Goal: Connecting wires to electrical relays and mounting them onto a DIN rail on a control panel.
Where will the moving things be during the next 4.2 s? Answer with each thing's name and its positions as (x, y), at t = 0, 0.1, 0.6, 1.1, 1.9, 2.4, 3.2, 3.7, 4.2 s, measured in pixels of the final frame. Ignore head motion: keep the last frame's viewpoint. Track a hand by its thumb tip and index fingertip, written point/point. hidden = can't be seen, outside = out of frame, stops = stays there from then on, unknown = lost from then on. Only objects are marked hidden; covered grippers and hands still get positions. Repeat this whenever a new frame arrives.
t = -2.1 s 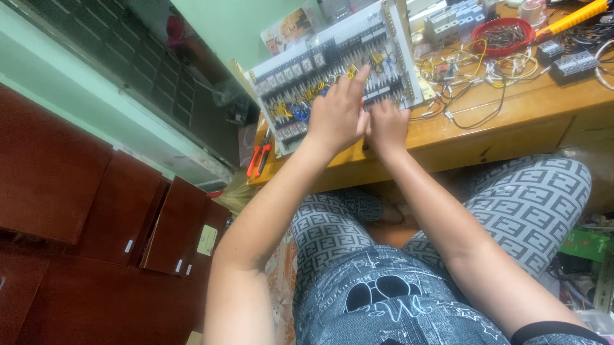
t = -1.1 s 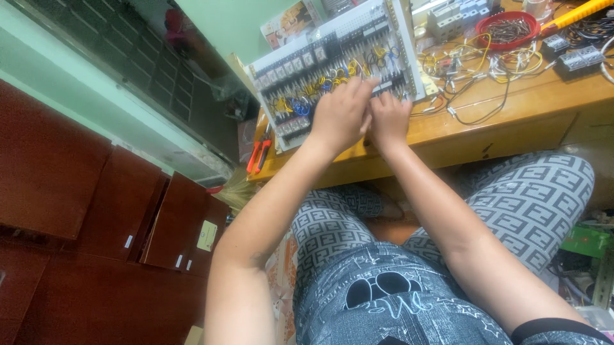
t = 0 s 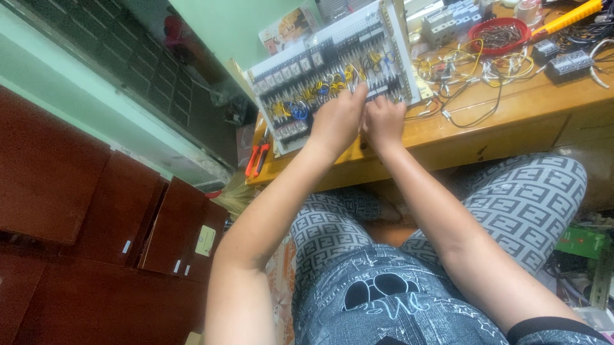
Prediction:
orange and purple screwdriver: hidden hidden hidden hidden (352, 120) (326, 187) (364, 108) (371, 101) hidden
left hand: (362, 108)/(364, 91) (362, 114)/(374, 96) (363, 112)/(366, 100) (368, 106)/(358, 85) (356, 129)/(355, 125) (311, 191)/(301, 181) (365, 123)/(367, 111) (363, 113)/(372, 96) (362, 112)/(377, 101)

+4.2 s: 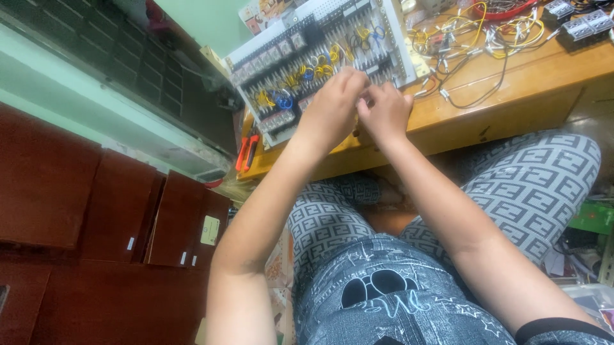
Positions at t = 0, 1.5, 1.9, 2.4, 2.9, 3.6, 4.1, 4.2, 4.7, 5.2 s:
left hand: (351, 96)/(366, 84) (380, 88)/(387, 49) (374, 91)/(372, 57) (374, 90)/(357, 62) (371, 94)/(376, 65) (363, 91)/(343, 98) (351, 83)/(334, 90) (353, 84)/(335, 91) (352, 95)/(355, 86) (359, 94)/(361, 66)

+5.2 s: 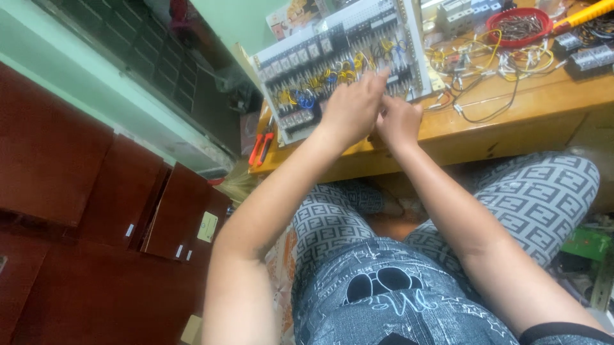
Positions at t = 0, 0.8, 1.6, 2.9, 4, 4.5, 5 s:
left hand: (382, 98)/(387, 73) (391, 95)/(390, 88) (383, 101)/(382, 81) (390, 97)/(391, 86) (331, 210)/(331, 191) (340, 214)/(338, 212) (346, 210)/(346, 207)
right hand: (376, 107)/(376, 112) (383, 107)/(382, 114) (378, 107)/(379, 116) (379, 109)/(379, 113) (450, 67)/(447, 61) (448, 50)/(456, 40) (444, 50)/(444, 57)

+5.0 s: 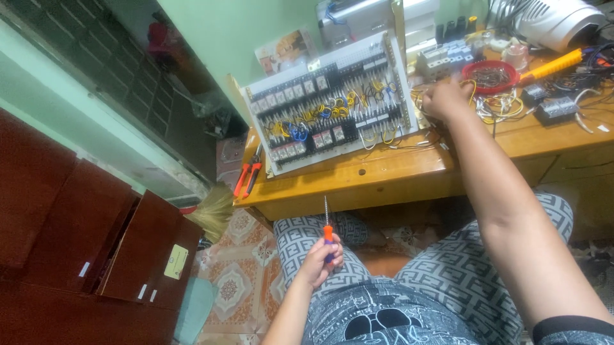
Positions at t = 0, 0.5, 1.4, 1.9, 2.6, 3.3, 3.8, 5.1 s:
orange and purple screwdriver: (328, 231) (328, 231) (328, 235) (326, 237) (323, 244) (325, 241) (324, 241) (318, 235)
short yellow wire with white ends: hidden hidden (379, 143) (343, 234) (340, 238) (341, 237) (340, 238) (339, 243)
left hand: (338, 246)/(338, 242) (337, 246)/(339, 241) (342, 247)/(339, 241) (344, 237)/(338, 231) (341, 241)/(339, 239) (340, 241)/(338, 237) (337, 240)/(339, 244) (331, 234)/(327, 240)
right hand: (426, 96)/(425, 102) (427, 91)/(431, 96) (373, 147)/(378, 132) (338, 226)/(343, 203) (337, 226)/(337, 223) (339, 229)/(341, 225) (337, 234)/(338, 231) (339, 237)/(338, 231)

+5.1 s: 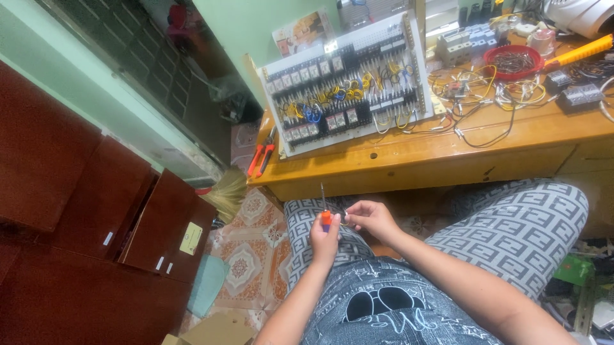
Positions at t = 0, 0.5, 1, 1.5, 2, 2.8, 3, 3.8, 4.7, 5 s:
short yellow wire with white ends: (346, 224) (348, 216) (347, 216) (346, 218) (346, 217) (347, 217) (346, 217) (345, 217) (385, 121) (388, 122)
right hand: (347, 219)/(346, 212) (349, 212)/(349, 206) (348, 213)/(349, 208) (348, 216)/(348, 210) (348, 214)/(350, 209) (352, 211)/(352, 206) (351, 211)/(351, 206) (349, 213)/(349, 207) (383, 122)/(383, 118) (385, 122)/(384, 119)

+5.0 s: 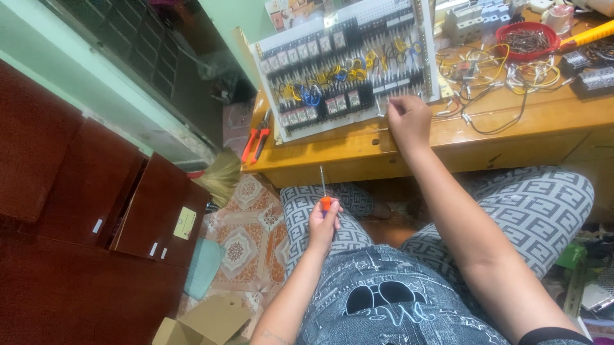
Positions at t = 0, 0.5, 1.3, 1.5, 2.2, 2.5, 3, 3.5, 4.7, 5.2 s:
orange and purple screwdriver: (325, 202) (327, 203) (327, 202) (325, 200) (326, 199) (327, 199) (326, 199) (349, 187) (367, 88) (374, 86)
left hand: (335, 201)/(336, 200) (337, 203)/(337, 200) (337, 202)/(337, 201) (333, 203)/(334, 197) (334, 204)/(334, 196) (334, 204)/(334, 196) (334, 204)/(334, 196) (350, 200)/(339, 184) (366, 85)/(353, 66) (377, 84)/(367, 68)
right hand: (388, 105)/(388, 102) (389, 105)/(390, 102) (387, 100)/(390, 97) (385, 101)/(389, 98) (384, 102)/(388, 99) (385, 102)/(384, 100) (385, 102)/(386, 98) (385, 101)/(388, 94) (382, 101)/(389, 88) (382, 101)/(388, 87)

